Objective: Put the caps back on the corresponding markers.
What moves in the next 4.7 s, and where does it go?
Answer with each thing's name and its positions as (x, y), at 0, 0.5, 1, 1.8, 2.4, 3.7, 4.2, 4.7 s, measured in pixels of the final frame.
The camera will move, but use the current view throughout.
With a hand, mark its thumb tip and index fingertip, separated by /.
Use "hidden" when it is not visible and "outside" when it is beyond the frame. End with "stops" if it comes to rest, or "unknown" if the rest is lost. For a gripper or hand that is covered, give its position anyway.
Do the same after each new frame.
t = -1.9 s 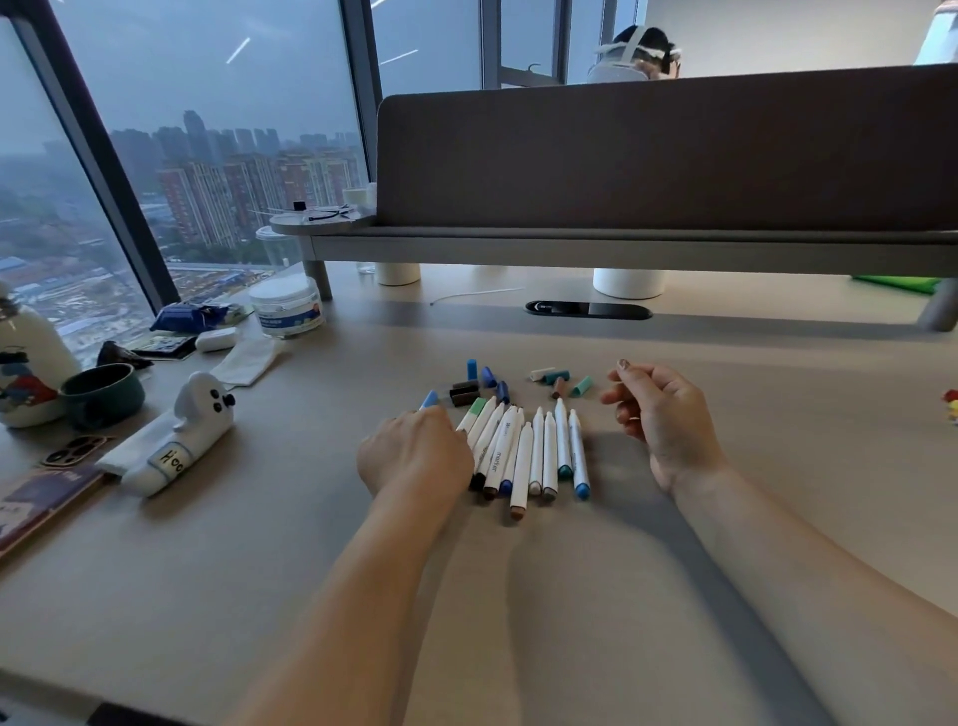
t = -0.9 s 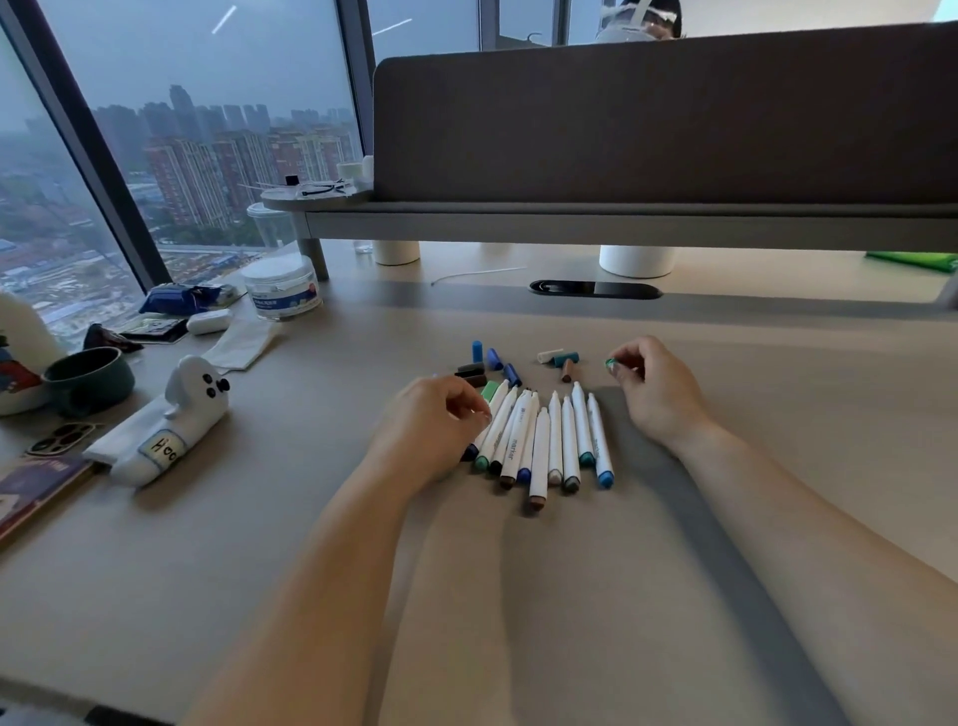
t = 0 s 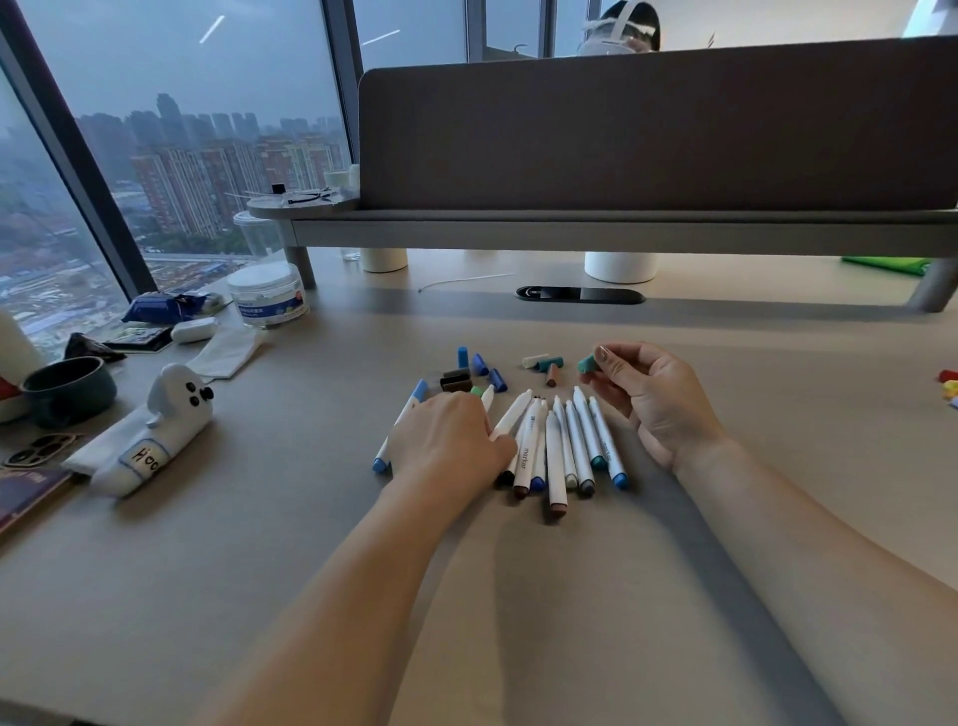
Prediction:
mint green marker cap: (587, 365) (602, 355) (574, 362) (605, 343) (582, 356) (472, 393) stops
white marker with mint green end: (509, 419) (527, 373) (532, 389) (546, 376) (543, 384) (454, 432) stops
left hand: (499, 423)/(483, 430) (520, 395)/(528, 403) (528, 404)/(542, 409) (512, 393)/(525, 395) (526, 394)/(526, 401) (426, 403)/(422, 423) (452, 341)/(457, 318) (460, 326)/(465, 322)
right hand: (598, 355)/(598, 348) (610, 346)/(600, 336) (584, 361)/(572, 346) (618, 335)/(609, 328) (591, 340)/(580, 335) (612, 343)/(601, 362) (594, 349)/(588, 350) (595, 347)/(589, 351)

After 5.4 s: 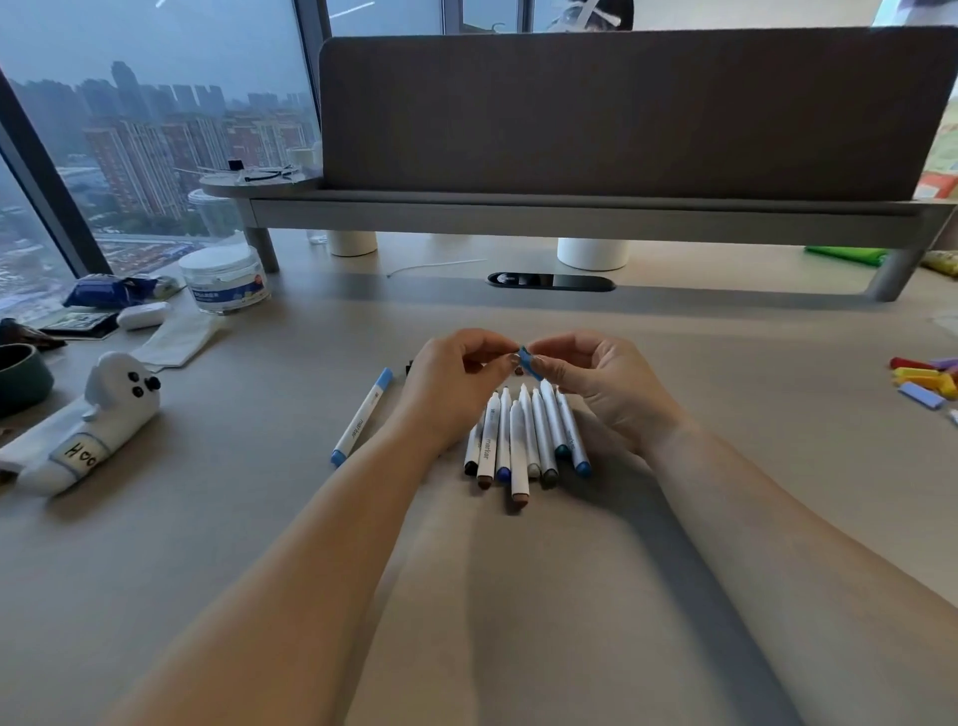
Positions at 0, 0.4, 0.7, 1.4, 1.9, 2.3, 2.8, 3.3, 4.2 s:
bright blue marker cap: (525, 361) (618, 359) (626, 356) (626, 351) (611, 355) (604, 342) (403, 346) (395, 386) hidden
white marker with bright blue end: (570, 431) (570, 431) (570, 431) (596, 396) (590, 397) (572, 371) (374, 383) (375, 422) hidden
left hand: (510, 354)/(518, 344) (592, 387)/(574, 389) (607, 409)/(563, 402) (600, 408)/(576, 410) (598, 401)/(573, 406) (579, 356)/(563, 365) (371, 374)/(354, 387) (372, 404)/(346, 399) (397, 358)/(392, 359)
right hand: (532, 359)/(528, 347) (618, 358)/(609, 334) (628, 351)/(626, 335) (633, 338)/(637, 337) (618, 341)/(620, 340) (613, 331)/(615, 329) (552, 345)/(552, 355) (549, 350)/(549, 356) (457, 319)/(460, 315)

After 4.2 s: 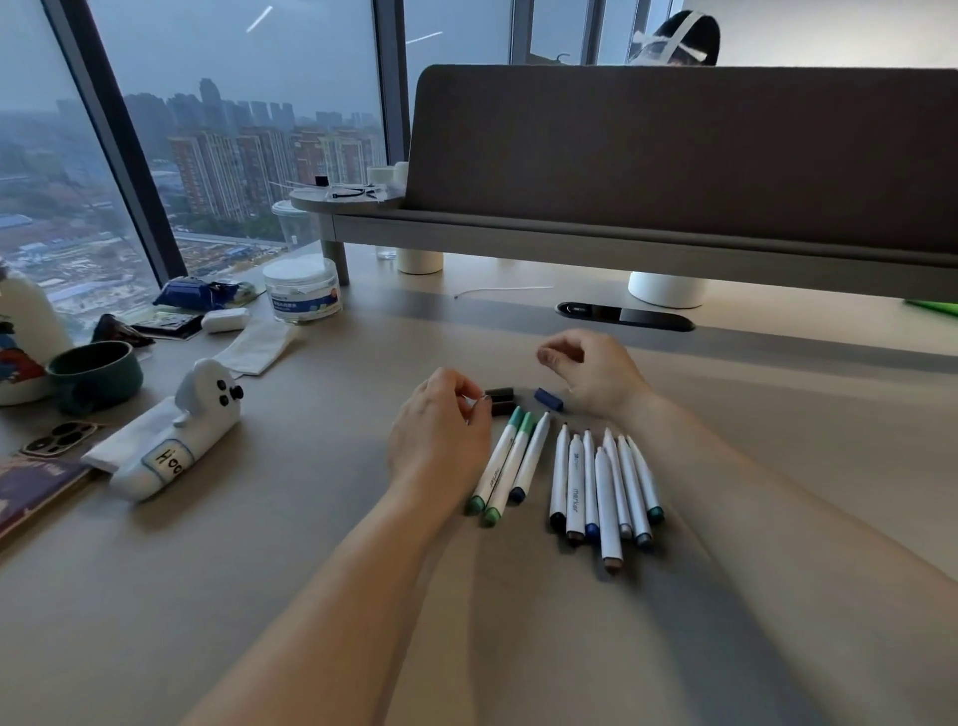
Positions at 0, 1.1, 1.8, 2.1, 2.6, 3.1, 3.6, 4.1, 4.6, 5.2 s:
royal blue marker cap: hidden (638, 412) (676, 385) (679, 387) (662, 401) (642, 404) (429, 402) (447, 412) hidden hidden
white marker with royal blue end: (590, 485) (588, 460) (606, 408) (600, 419) (600, 425) (595, 432) (403, 442) (426, 450) (419, 463) (419, 463)
navy marker cap: (548, 400) (548, 400) (548, 400) (548, 400) (548, 400) (548, 400) (548, 400) (548, 400) (548, 400) (624, 372)
left hand: (481, 390)/(476, 390) (595, 453)/(573, 446) (597, 424)/(587, 424) (585, 418)/(575, 416) (582, 418)/(573, 413) (584, 427)/(577, 436) (401, 424)/(394, 436) (415, 416)/(407, 424) (501, 400)/(503, 393) (510, 412)/(515, 410)
right hand: (539, 352)/(540, 347) (647, 412)/(634, 398) (690, 381)/(683, 379) (699, 374)/(684, 383) (680, 385)/(664, 391) (654, 384)/(635, 389) (658, 386)/(650, 397) (671, 384)/(659, 394) (575, 387)/(579, 395) (630, 382)/(626, 382)

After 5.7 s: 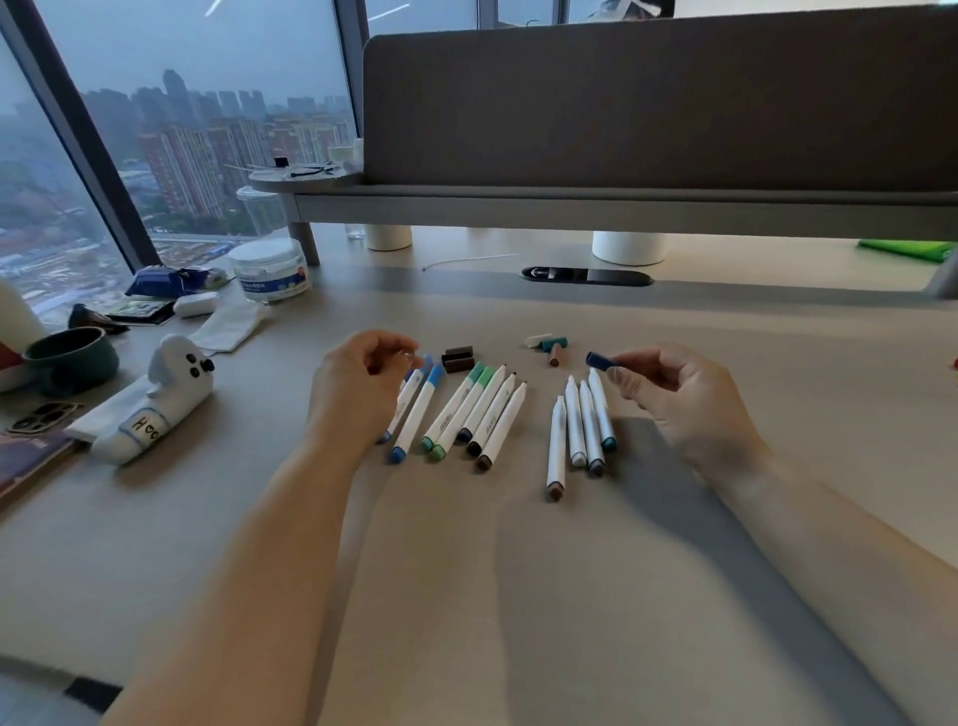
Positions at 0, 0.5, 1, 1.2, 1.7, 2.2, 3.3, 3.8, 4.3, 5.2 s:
navy marker cap: (599, 361) (578, 375) (580, 370) (588, 358) (587, 359) (642, 341) (615, 348) (623, 334) (610, 343) (380, 373)
white marker with navy end: (482, 404) (482, 404) (508, 403) (561, 387) (625, 441) (626, 443) (545, 348) (561, 362) (563, 369) (350, 410)
white marker with dark brown end: (503, 427) (503, 427) (540, 429) stops
white marker with black end: (493, 415) (493, 415) (527, 420) stops
left hand: (402, 349)/(418, 342) (482, 392)/(486, 397) (501, 398)/(485, 408) (495, 366)/(484, 394) (542, 395)/(537, 401) (632, 404)/(598, 416) (550, 347)/(547, 359) (560, 358)/(554, 363) (569, 358)/(557, 366) (373, 398)/(348, 401)
right hand: (610, 373)/(607, 362) (590, 381)/(585, 369) (590, 378)/(586, 366) (601, 365)/(597, 356) (601, 364)/(596, 359) (652, 349)/(657, 343) (629, 341)/(629, 337) (645, 330)/(634, 320) (626, 328)/(611, 330) (542, 343)/(531, 342)

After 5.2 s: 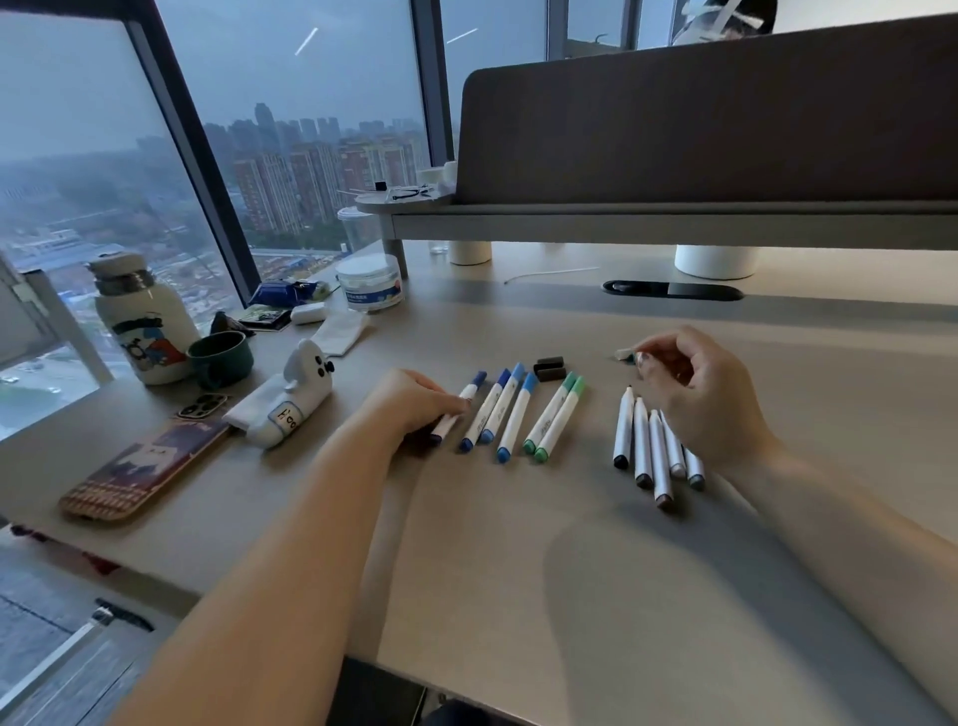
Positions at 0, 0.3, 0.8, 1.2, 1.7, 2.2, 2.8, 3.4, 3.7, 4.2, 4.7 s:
dark brown marker cap: (551, 374) (551, 374) (551, 374) (543, 376) (565, 362) (588, 347) (702, 355) (724, 347) (725, 341) (715, 349) (696, 361)
white marker with light brown end: (659, 460) (659, 460) (659, 460) (659, 460) (659, 460) (659, 460) (659, 460) (641, 441) (642, 414) (663, 411) (660, 398)
left hand: (475, 402)/(451, 404) (461, 393)/(459, 407) (455, 347)/(455, 353) (468, 346)/(468, 355) (479, 353)/(481, 361) (509, 361)/(515, 367) (664, 421)/(647, 430) (672, 409)/(641, 422) (653, 378)/(655, 398) (672, 397)/(665, 380) (652, 373)/(657, 373)
right hand: (644, 356)/(634, 353) (628, 337)/(620, 337) (559, 352)/(554, 348) (541, 373)/(538, 369) (548, 375)/(550, 372) (594, 353)/(583, 329) (703, 368)/(696, 339) (726, 355)/(724, 326) (728, 347)/(727, 326) (721, 351)/(718, 326) (708, 359)/(697, 344)

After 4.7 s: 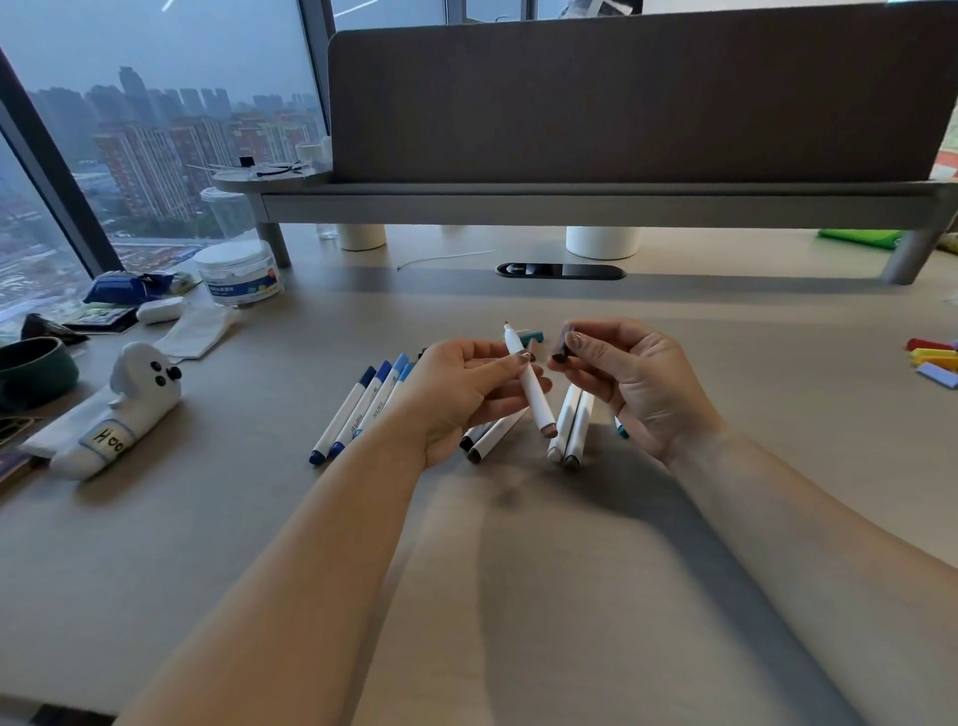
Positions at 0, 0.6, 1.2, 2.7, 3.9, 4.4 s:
dark brown marker cap: (563, 341) (568, 342) (573, 340) (565, 337) (366, 351) (361, 372)
white marker with dark brown end: (497, 430) (506, 417) (513, 408) (517, 355) (340, 393) (336, 414)
white marker with light brown end: (530, 382) (528, 420) (535, 428) stops
left hand: (523, 357)/(529, 356) (558, 389)/(525, 384) (523, 397)/(503, 399) (525, 356)/(519, 350) (353, 373)/(346, 379) (344, 384)/(341, 395)
right hand: (573, 339)/(564, 325) (577, 335)/(569, 318) (582, 335)/(576, 315) (575, 330)/(566, 321) (535, 334)/(523, 340) (531, 338)/(519, 342)

